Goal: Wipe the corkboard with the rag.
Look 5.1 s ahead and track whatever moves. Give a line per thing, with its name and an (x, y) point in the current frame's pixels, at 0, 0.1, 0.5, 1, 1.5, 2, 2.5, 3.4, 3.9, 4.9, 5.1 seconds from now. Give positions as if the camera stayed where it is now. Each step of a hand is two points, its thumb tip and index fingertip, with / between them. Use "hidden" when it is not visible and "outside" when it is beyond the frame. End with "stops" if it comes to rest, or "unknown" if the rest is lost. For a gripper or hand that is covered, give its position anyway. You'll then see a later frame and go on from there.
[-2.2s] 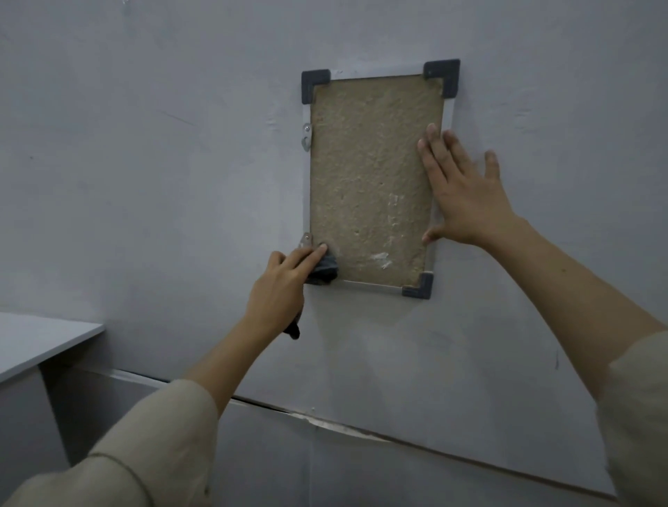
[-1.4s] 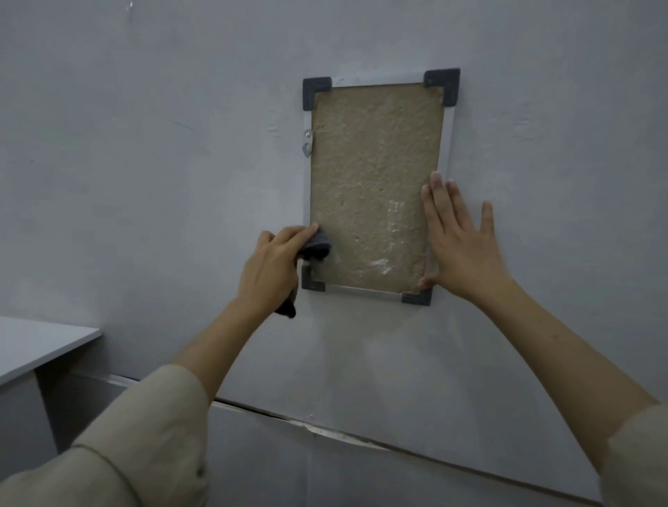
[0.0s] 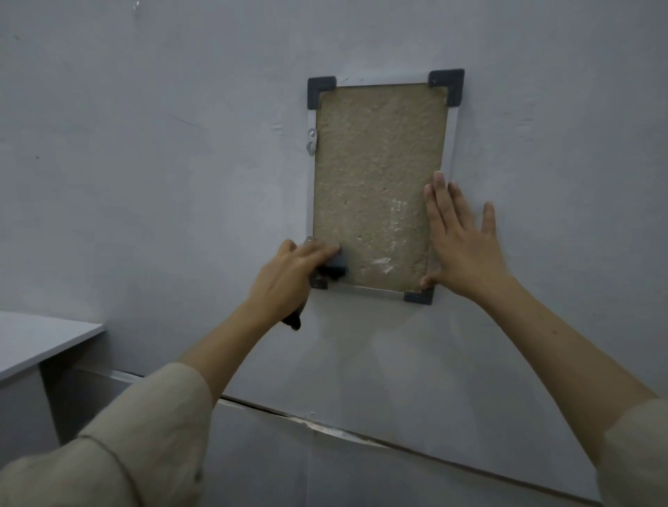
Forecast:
dark rag: (322, 272) (322, 258) (322, 247) (315, 248) (315, 220) (312, 268) (314, 286) (318, 281) (356, 329) (353, 265) (362, 307)
left hand: (299, 266)/(334, 238) (298, 255)/(326, 223) (299, 252)/(327, 219) (294, 250)/(321, 218) (294, 219)/(323, 191) (293, 256)/(328, 234) (296, 276)/(331, 255) (300, 266)/(338, 242) (332, 319)/(372, 300) (326, 270)/(359, 237) (335, 295)/(381, 277)

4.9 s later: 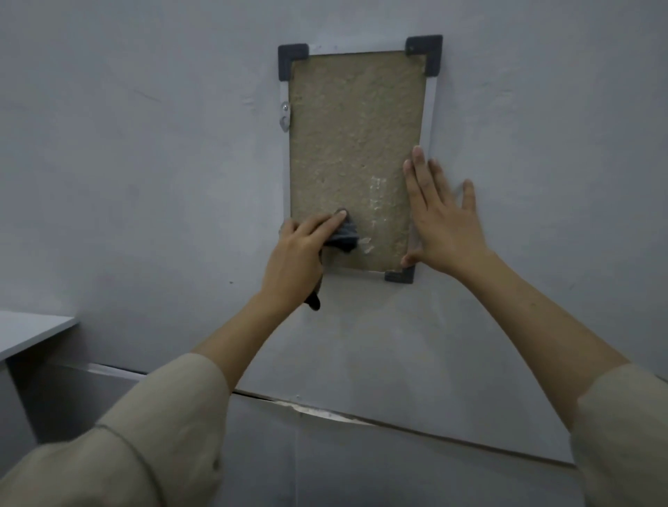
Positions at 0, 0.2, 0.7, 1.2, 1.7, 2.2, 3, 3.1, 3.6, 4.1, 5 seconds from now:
dark rag: (333, 245) (343, 288) (334, 279) (377, 229) (367, 210) (350, 189) (340, 198) (344, 202) (363, 225) (391, 242) (376, 214)
left hand: (305, 251)/(338, 216) (315, 276)/(361, 257) (303, 259)/(355, 244) (356, 214)/(395, 185) (346, 198)/(380, 165) (328, 189)/(348, 146) (318, 200)/(339, 156) (320, 210)/(330, 161) (341, 231)/(351, 186) (369, 240)/(381, 197) (354, 211)/(371, 169)

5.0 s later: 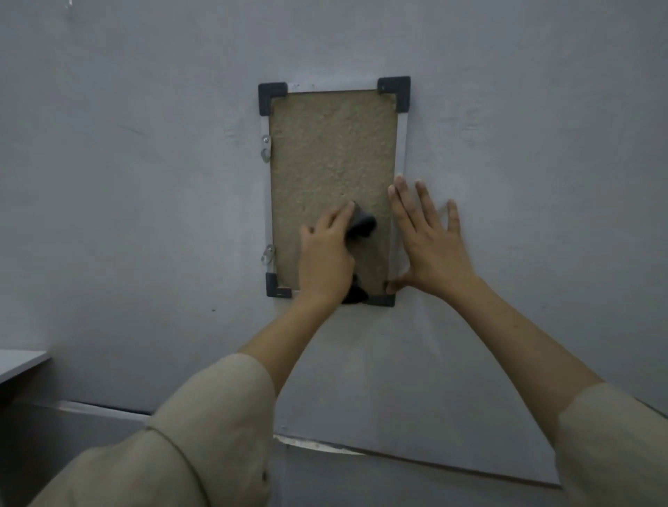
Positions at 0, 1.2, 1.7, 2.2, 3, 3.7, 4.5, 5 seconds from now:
dark rag: (356, 240) (337, 217) (343, 243) (363, 273) (341, 275) (327, 253) (317, 315) (298, 311)
left hand: (334, 238)/(349, 198) (311, 221)/(324, 177) (320, 248)/(332, 207) (341, 270)/(351, 232) (319, 270)/(327, 235) (304, 253)/(327, 217) (300, 297)/(338, 278) (273, 292)/(316, 273)

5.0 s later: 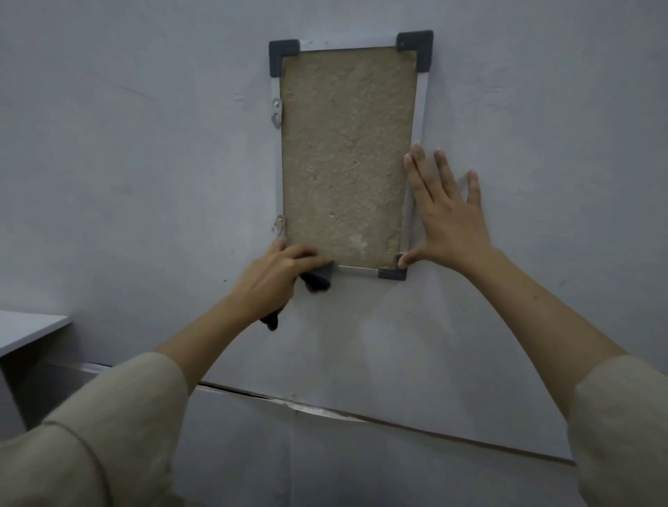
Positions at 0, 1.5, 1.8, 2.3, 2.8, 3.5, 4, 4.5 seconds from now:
dark rag: (308, 282) (340, 198) (369, 235) (356, 211) (372, 234) (353, 245) (344, 264) (338, 279)
left hand: (284, 263)/(327, 245) (316, 197)/(338, 154) (353, 222)/(384, 195) (333, 212)/(353, 173) (347, 233)/(368, 194) (330, 242)/(356, 208) (321, 262)/(343, 225) (315, 277)/(337, 240)

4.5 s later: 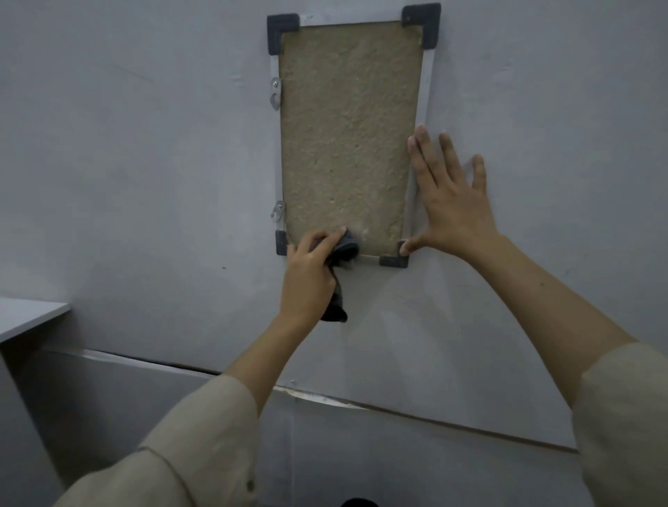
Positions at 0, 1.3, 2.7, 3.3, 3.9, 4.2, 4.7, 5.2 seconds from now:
dark rag: (338, 267) (348, 244) (336, 230) (368, 269) (342, 229) (360, 261) (364, 237) (372, 225)
left hand: (314, 265)/(338, 227) (325, 244)/(349, 207) (313, 231)/(335, 193) (345, 256)/(380, 230) (316, 229)/(347, 195) (339, 240)/(378, 221) (349, 217)/(386, 199) (357, 211)/(394, 191)

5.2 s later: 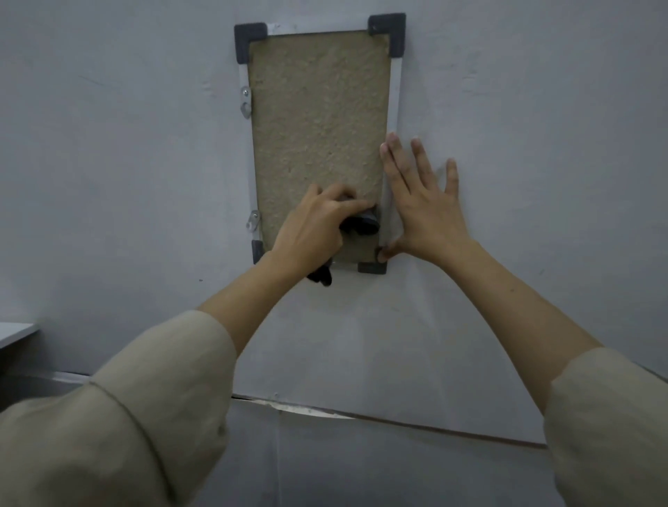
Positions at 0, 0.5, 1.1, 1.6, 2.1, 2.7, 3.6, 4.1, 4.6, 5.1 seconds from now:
dark rag: (349, 231) (323, 229) (280, 227) (258, 238) (312, 259) (273, 183) (326, 190) (335, 270) (283, 259) (273, 276)
left hand: (333, 217)/(369, 197) (299, 224)/(336, 195) (254, 232)/(274, 190) (237, 239)/(258, 201) (291, 263)/(295, 220) (249, 177)/(281, 143) (312, 173)/(346, 146) (325, 250)/(367, 241) (282, 232)/(297, 203) (269, 236)/(280, 230)
right hand: (377, 258)/(388, 147) (376, 260)/(387, 146) (376, 260)/(387, 146) (377, 260)/(388, 146) (377, 262)/(387, 147) (377, 263)/(386, 146) (377, 261)/(388, 146) (375, 260)/(390, 146) (349, 244)/(365, 166) (261, 261)/(280, 231)

